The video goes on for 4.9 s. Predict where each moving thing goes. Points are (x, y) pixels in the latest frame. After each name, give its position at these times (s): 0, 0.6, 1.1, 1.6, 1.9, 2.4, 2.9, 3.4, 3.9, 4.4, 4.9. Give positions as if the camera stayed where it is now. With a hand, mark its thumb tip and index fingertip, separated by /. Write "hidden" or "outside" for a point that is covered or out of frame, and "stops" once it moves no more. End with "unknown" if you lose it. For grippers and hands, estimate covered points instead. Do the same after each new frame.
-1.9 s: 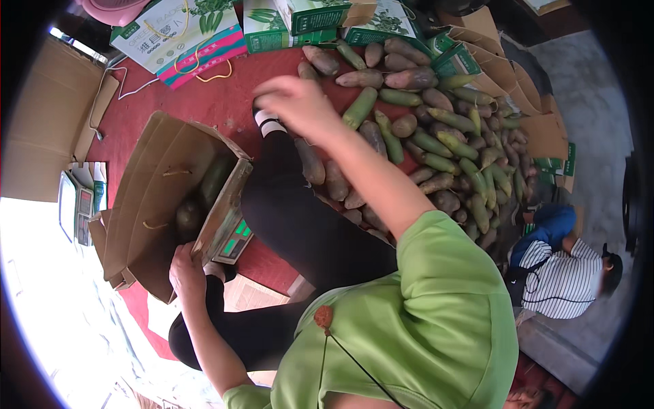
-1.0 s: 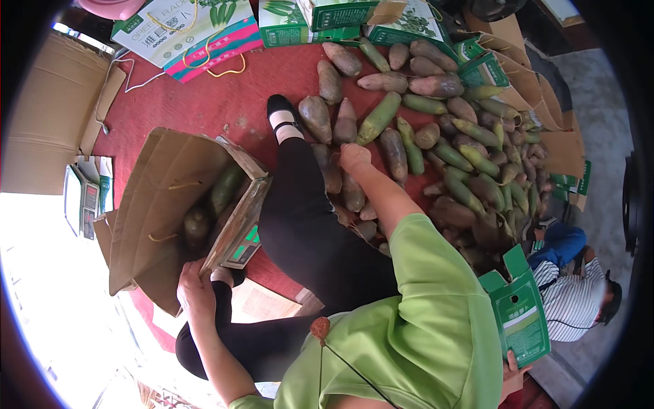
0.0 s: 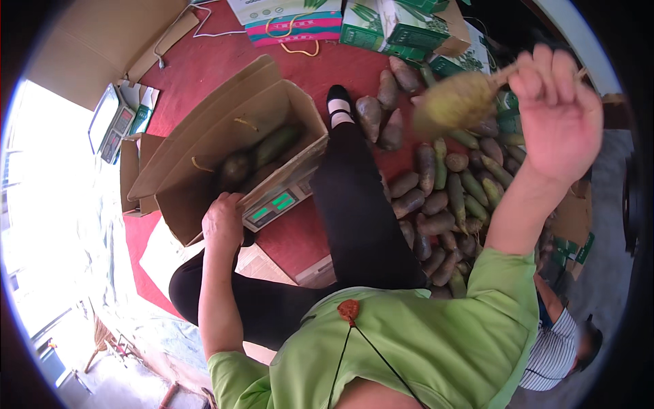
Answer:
open cardboard box with yellow cord handles: (233, 153) (244, 127) (231, 152) (231, 152) (230, 152) (230, 152) (237, 152) (234, 154) (232, 156) (228, 162) (237, 155)
thick green radish: (455, 102) (267, 126) (273, 163) stops
green radish with long root: (456, 197) (456, 197) (456, 197) (456, 197) (456, 197) (456, 197) (456, 197) (463, 195) (464, 166) (243, 121) (256, 154)
left hand: (239, 209)/(241, 200) (237, 206)/(234, 196) (231, 206)/(229, 195) (229, 209)/(232, 196) (226, 208)/(229, 195) (222, 206)/(224, 195) (232, 209)/(233, 198) (237, 206)/(239, 198) (241, 206)/(243, 197) (239, 205)/(239, 202) (238, 207)/(237, 200)
right hand: (575, 86)/(569, 98) (179, 151)/(177, 149) (339, 105)/(328, 93) (409, 191)/(406, 187) (452, 220)/(454, 217) (457, 238)/(463, 233) (466, 235)/(469, 235) (480, 218)/(484, 220) (496, 160)/(501, 160) (246, 77)/(272, 65) (398, 108)/(399, 96)

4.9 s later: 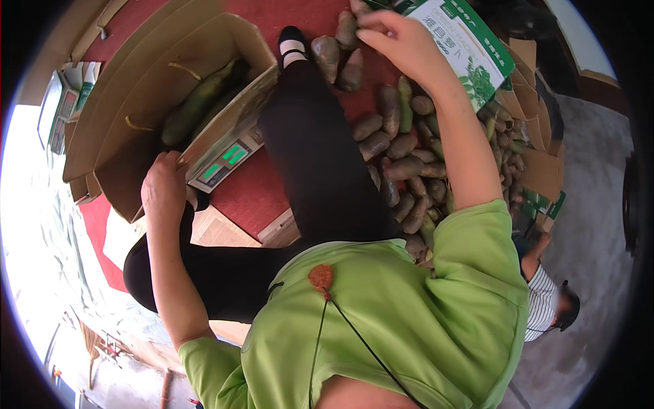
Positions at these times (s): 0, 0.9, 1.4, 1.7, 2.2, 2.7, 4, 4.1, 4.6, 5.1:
open cardboard box with yellow cord handles: (176, 107) (175, 105) (178, 104) (182, 101) (177, 102) (172, 107) (163, 114) (162, 115) (165, 121) (169, 111)
slender green radish: (405, 104) (405, 104) (405, 104) (404, 104) (404, 109) (393, 68) (206, 100) (207, 98) (213, 90) (213, 90)
left hand: (181, 167)/(180, 159) (172, 172)/(171, 163) (171, 176)/(175, 164) (171, 172)/(175, 162) (181, 169)/(182, 160) (184, 170)/(182, 161) unknown
right hand: (365, 35)/(364, 25) (404, 137)/(407, 134) (401, 127)/(412, 121) (399, 120)/(406, 120) (408, 118)/(408, 123) (418, 95)/(406, 86) (226, 73)/(212, 52) (218, 58)/(209, 40) (240, 26)/(278, 16) (248, 34)/(278, 23)

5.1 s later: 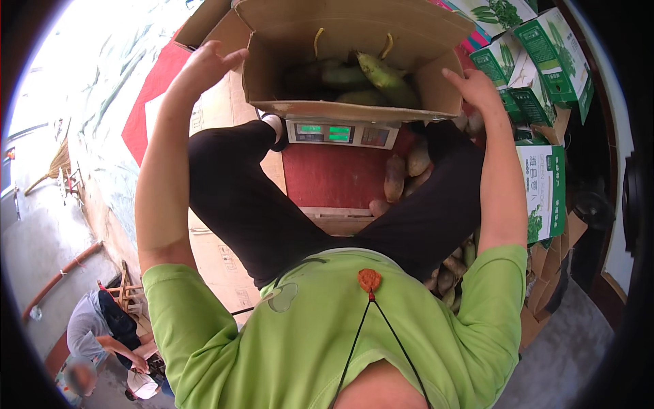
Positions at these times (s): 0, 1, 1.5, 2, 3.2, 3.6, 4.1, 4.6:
open cardboard box with yellow cord handles: (353, 61) (291, 21) (142, 153) (201, 278) hidden hidden hidden hidden
white and green radish gift box: (540, 192) (540, 192) (540, 192) (540, 192) (532, 195) (527, 189) (514, 207) (498, 197)
left hand: (244, 51)/(220, 44) (183, 63)/(184, 73) (115, 209)/(116, 212) (162, 300)/(162, 296) (344, 87)/(359, 74) (341, 103)/(353, 96) stops
right hand: (444, 73)/(460, 82) (421, 19)/(440, 29) (187, 108)/(205, 99) (221, 239)/(220, 229) (509, 236)/(507, 241) (499, 226)/(492, 236) (506, 235)/(510, 237) (512, 241)/(505, 239)

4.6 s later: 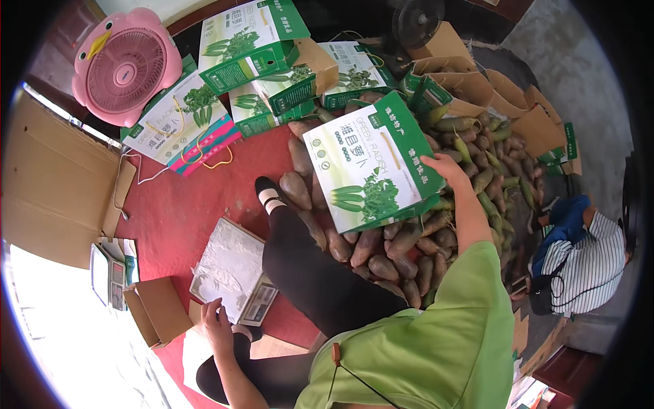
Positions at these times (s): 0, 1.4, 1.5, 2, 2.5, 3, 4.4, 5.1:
white and green radish gift box: (373, 164) (175, 299) (176, 297) (196, 282) (200, 274) (204, 274) (197, 285) (199, 281)
wrapped purple-brown radish: (353, 227) (353, 227) (353, 227) (353, 227) (353, 227) (353, 227) (190, 277) hidden
left hand: (221, 309)/(220, 301) (218, 312)/(212, 303) (215, 319)/(204, 311) (208, 326)/(204, 315) (211, 330)/(205, 306) (210, 330)/(205, 309) (212, 334)/(207, 317) (204, 334)/(203, 318)
right hand: (423, 158)/(423, 162) (212, 270)/(211, 268) (219, 269)/(219, 267) (230, 279)/(228, 275) (354, 200)/(349, 192) (356, 227)/(362, 221) (207, 270)/(191, 264) (218, 234)/(206, 222)

